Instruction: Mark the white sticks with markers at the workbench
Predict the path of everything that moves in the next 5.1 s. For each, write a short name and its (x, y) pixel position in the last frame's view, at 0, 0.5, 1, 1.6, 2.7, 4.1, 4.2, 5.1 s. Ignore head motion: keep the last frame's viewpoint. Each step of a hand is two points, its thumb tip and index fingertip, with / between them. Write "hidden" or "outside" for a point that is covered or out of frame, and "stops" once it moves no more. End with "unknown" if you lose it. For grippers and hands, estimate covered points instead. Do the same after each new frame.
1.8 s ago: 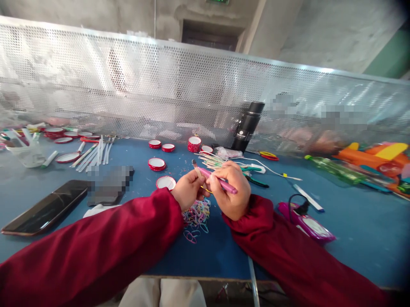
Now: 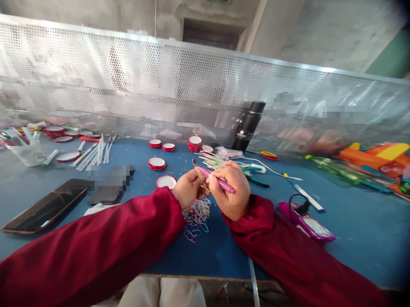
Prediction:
pink marker pen: (216, 181) (215, 180) (216, 180) (217, 179) (219, 176) stops

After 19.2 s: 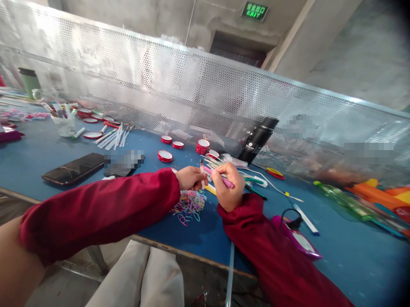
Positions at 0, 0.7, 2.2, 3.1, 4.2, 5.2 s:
pink marker pen: (218, 177) (218, 176) (218, 176) (222, 175) (227, 171) (226, 172)
right hand: (215, 171)/(216, 175) (215, 172)/(215, 176) (215, 171)/(216, 176) (218, 170)/(219, 170) (222, 165)/(218, 170) (220, 165)/(219, 170)

